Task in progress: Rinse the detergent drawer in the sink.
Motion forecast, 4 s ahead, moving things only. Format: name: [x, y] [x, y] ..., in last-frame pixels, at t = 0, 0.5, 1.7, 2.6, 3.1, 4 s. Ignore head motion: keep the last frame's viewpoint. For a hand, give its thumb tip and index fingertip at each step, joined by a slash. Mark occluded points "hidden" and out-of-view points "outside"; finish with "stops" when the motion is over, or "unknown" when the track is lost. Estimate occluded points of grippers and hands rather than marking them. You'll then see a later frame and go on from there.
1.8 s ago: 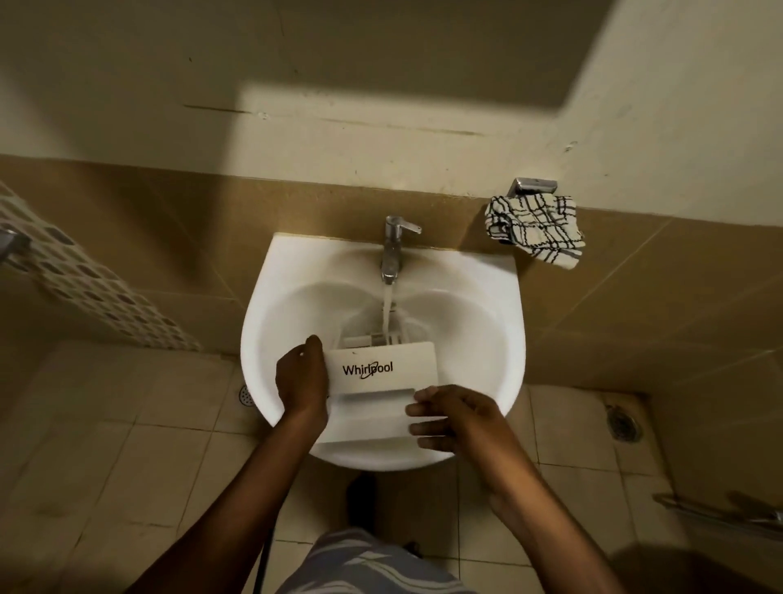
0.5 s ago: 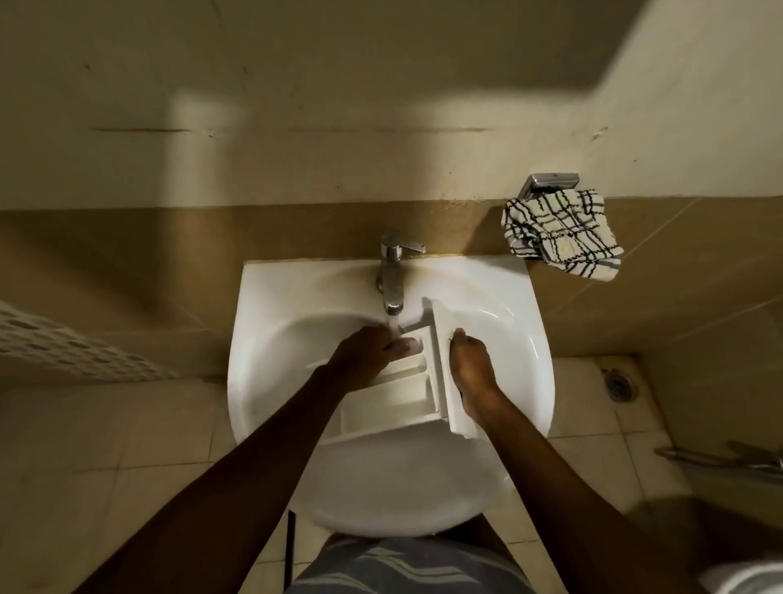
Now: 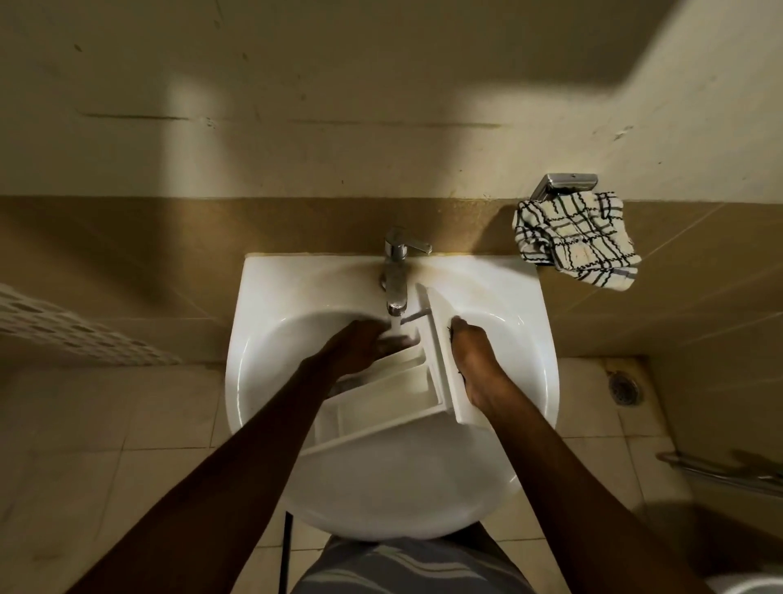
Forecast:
white Whirlpool detergent drawer: [394, 377] [392, 375] [399, 368] [389, 356] stops
left hand: [403, 342]/[384, 354] [413, 328]/[391, 339] [395, 341]/[386, 331] [392, 334]/[385, 325] [384, 344]/[376, 326] [396, 328]/[394, 335]
right hand: [458, 321]/[434, 338] [456, 309]/[434, 329] [461, 303]/[441, 323] [441, 277]/[432, 294] stops

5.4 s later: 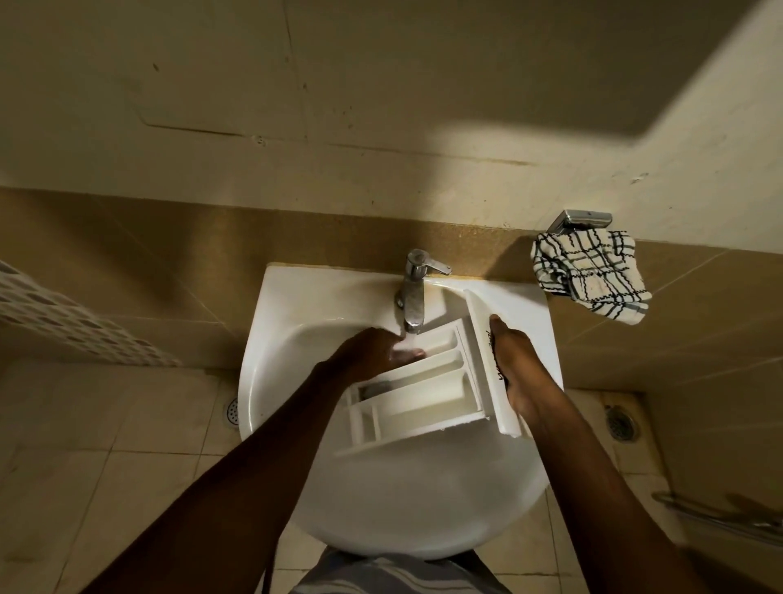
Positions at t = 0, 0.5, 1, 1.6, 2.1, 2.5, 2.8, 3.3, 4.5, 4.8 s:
white Whirlpool detergent drawer: [426, 383] [422, 382] [419, 380] [404, 385] [408, 385] [407, 377] [404, 375] [403, 375] [458, 378] [453, 378]
left hand: [422, 351]/[396, 349] [411, 351]/[389, 362] [412, 351]/[395, 348] [429, 342]/[399, 357] [421, 357]/[407, 347] [391, 356]/[395, 345] [399, 357]/[392, 349] [385, 367]/[379, 357] [408, 360]/[405, 373] [416, 360]/[415, 365]
right hand: [496, 317]/[474, 335] [497, 318]/[472, 337] [494, 320]/[467, 338] [467, 320]/[445, 339] [470, 319]/[453, 337] [460, 301]/[447, 317] [455, 302]/[443, 317] [459, 302]/[447, 317] [531, 321]/[505, 342] [528, 325]/[498, 344]

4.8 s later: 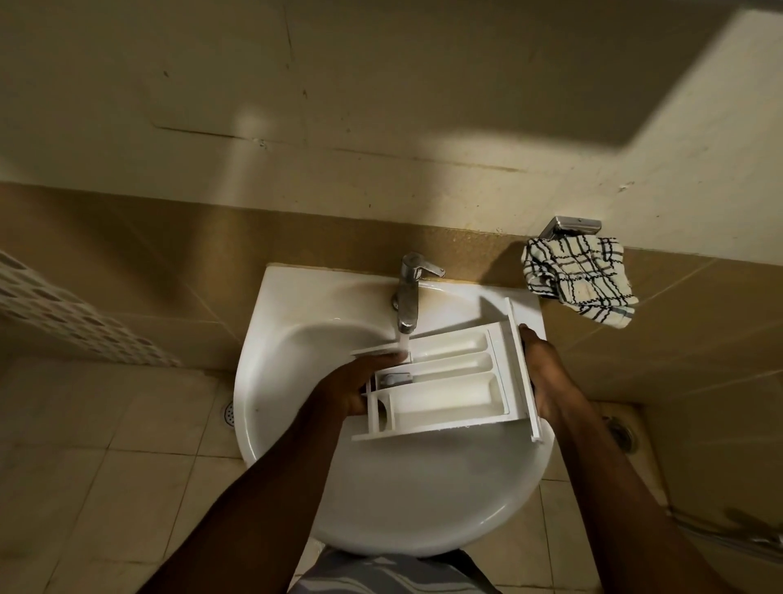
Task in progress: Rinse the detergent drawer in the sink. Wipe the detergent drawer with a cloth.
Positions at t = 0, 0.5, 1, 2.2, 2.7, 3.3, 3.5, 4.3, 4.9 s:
white Whirlpool detergent drawer: [447, 380] [440, 378] [440, 379] [423, 369] [429, 369] [435, 384] [437, 386] [451, 375] [442, 402]
left hand: [410, 360]/[409, 366] [413, 359]/[403, 364] [397, 377]/[380, 382] [370, 366]/[348, 370] [409, 356]/[409, 356] [455, 299]/[449, 275] [436, 303]/[426, 301] [415, 364]/[409, 358] [348, 366]/[355, 356]
right hand: [521, 329]/[491, 347] [518, 325]/[488, 344] [519, 322]/[493, 342] [500, 313]/[479, 331] [495, 310]/[475, 328] [506, 326]/[483, 347] [516, 330]/[502, 359] [525, 357]/[536, 352] [521, 375]/[517, 388]

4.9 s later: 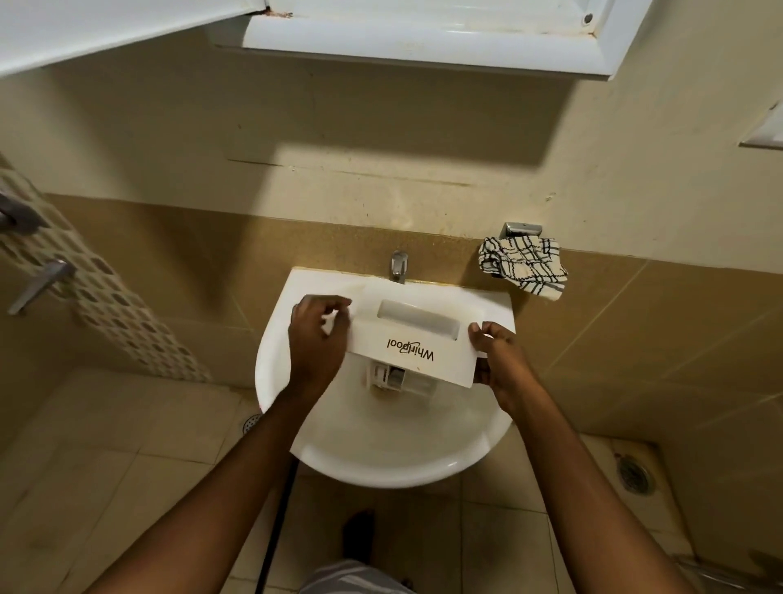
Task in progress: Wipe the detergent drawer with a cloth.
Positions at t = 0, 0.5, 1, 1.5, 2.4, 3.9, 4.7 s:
white Whirlpool detergent drawer: [410, 345] [405, 344] [409, 328] [392, 333] [362, 338] [399, 376] [399, 375]
black and white checked cloth: [524, 263] [524, 263] [525, 262] [510, 252] [479, 320] [394, 362] [383, 345]
left hand: [339, 305]/[345, 302] [420, 327]/[398, 348] [431, 313]/[415, 319] [418, 315]/[400, 328] [386, 319]/[361, 345] [347, 341]/[361, 357] [344, 343]/[355, 361]
right hand: [469, 326]/[465, 334] [455, 311]/[448, 322] [490, 280]/[501, 237] [510, 259]/[505, 234] [490, 311]/[479, 299] [386, 372]/[390, 357] [394, 333]/[390, 331]

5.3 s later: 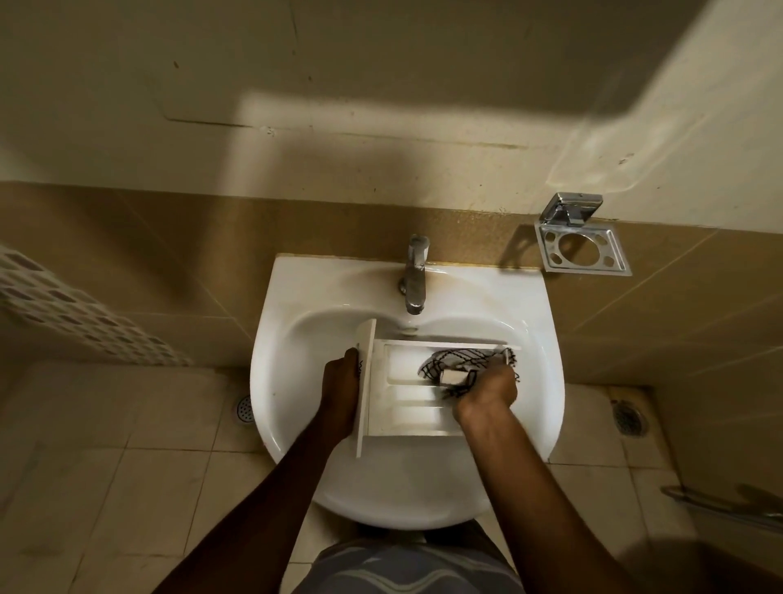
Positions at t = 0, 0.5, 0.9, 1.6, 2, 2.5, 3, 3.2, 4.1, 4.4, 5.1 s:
black and white checked cloth: [465, 367] [407, 348] [474, 344] [481, 329] [445, 341] [402, 403] [396, 378] [423, 405] [443, 391] [432, 392] [458, 398]
right hand: [486, 353]/[470, 349] [403, 371]/[405, 335] [458, 355]/[466, 334] [481, 329]/[473, 321] [441, 353]/[446, 333] [415, 443]/[378, 405] [393, 411]/[376, 360] [448, 443]/[405, 414] [409, 407]/[424, 395] [412, 401]/[413, 392] [427, 405]/[439, 405]

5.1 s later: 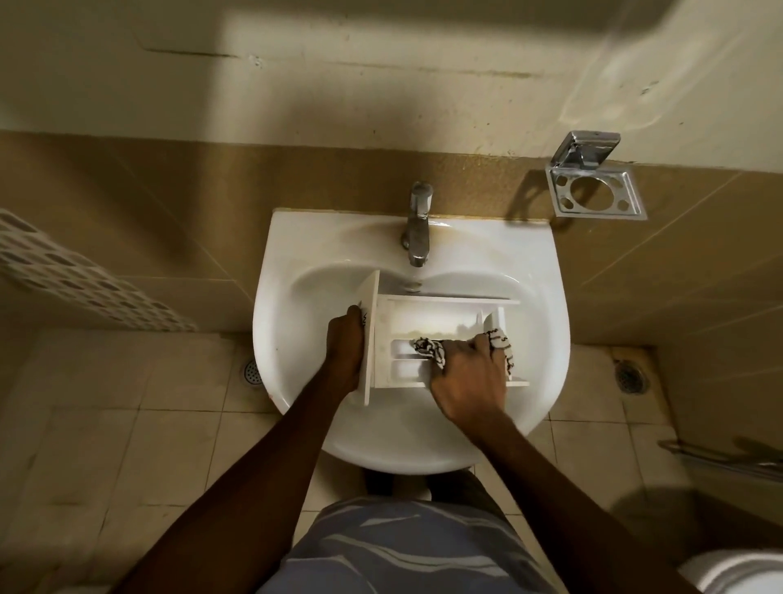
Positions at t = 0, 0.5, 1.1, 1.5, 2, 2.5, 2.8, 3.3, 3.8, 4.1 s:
white Whirlpool detergent drawer: [434, 342] [434, 342] [435, 344] [436, 341] [411, 328] [427, 339] [432, 332] [433, 318] [412, 344] [416, 360]
black and white checked cloth: [462, 350] [421, 380] [452, 365] [435, 351] [494, 334] [422, 281] [428, 270] [484, 282] [478, 334] [415, 345]
left hand: [358, 317]/[370, 331] [359, 314]/[374, 329] [358, 315]/[374, 330] [361, 317]/[378, 327] [332, 301]/[350, 310] [357, 293]/[361, 320] [370, 278]/[381, 310] [357, 272]/[373, 312] [320, 300]/[365, 314] [363, 312]/[377, 321]
right hand: [430, 357]/[443, 358] [412, 414]/[406, 379] [441, 378]/[445, 370] [435, 357]/[427, 344] [499, 336]/[485, 324] [419, 286]/[425, 303] [428, 267]/[432, 298] [479, 276]/[483, 291] [453, 347]/[463, 319] [385, 355]/[387, 324]

